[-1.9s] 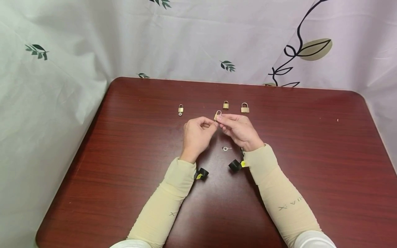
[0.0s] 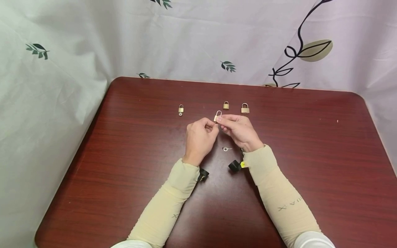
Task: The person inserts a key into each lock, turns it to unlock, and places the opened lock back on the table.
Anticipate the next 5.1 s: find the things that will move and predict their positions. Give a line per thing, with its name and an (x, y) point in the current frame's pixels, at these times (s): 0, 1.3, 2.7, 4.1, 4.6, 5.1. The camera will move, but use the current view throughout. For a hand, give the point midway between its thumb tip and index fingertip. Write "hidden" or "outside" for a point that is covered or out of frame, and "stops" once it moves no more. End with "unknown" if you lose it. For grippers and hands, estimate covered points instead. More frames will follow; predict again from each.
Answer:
small brass padlock: (217, 117) (217, 117) (216, 119) (218, 116) (215, 107) (206, 103)
small silver key: hidden hidden (216, 126) (216, 123) (213, 113) (205, 109)
left hand: (214, 126) (213, 125) (209, 115) (209, 124) (203, 125) (196, 125)
right hand: (215, 118) (216, 117) (214, 118) (216, 116) (212, 104) (203, 100)

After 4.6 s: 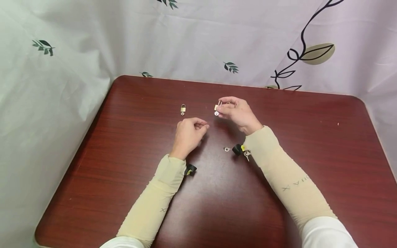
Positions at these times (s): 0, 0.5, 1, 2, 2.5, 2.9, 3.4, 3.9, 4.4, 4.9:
small brass padlock: (218, 107) (209, 103) (204, 105) (203, 108) stops
small silver key: (216, 113) (208, 109) (204, 111) stops
left hand: (205, 125) (198, 125) (196, 125) (198, 127) (198, 126) (197, 126) (199, 126) (205, 127) (215, 135) (225, 145)
right hand: (215, 104) (206, 100) (201, 105) (199, 108) (201, 109) (201, 109) (208, 97) (226, 94) (233, 98) (227, 104)

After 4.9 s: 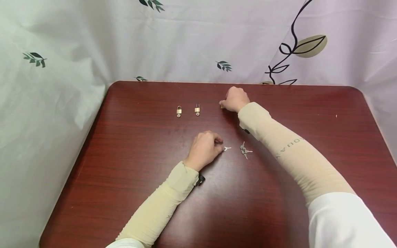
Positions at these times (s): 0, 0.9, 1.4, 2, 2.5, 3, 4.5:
medium brass padlock: (223, 105) (222, 105) (222, 106) (220, 105) (216, 102) (219, 106) (219, 115)
silver key with round head: (226, 148) (227, 148) (227, 148) hidden hidden (218, 124) (217, 123)
left hand: (221, 145) (225, 150) (224, 152) (221, 145) (218, 131) (216, 124) (215, 126)
right hand: (222, 103) (221, 105) (220, 105) (216, 105) (213, 100) (217, 105) (217, 114)

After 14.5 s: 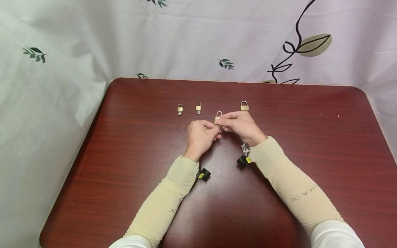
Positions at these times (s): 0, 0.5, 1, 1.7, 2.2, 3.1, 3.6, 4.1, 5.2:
medium brass padlock: (218, 118) (218, 119) (218, 118) (220, 114) (218, 109) (215, 107) stops
silver key with round head: hidden hidden hidden (220, 122) (218, 116) (214, 113) stops
right hand: (215, 120) (215, 120) (216, 120) (219, 116) (216, 110) (212, 108) (212, 108) (212, 109) (243, 100)

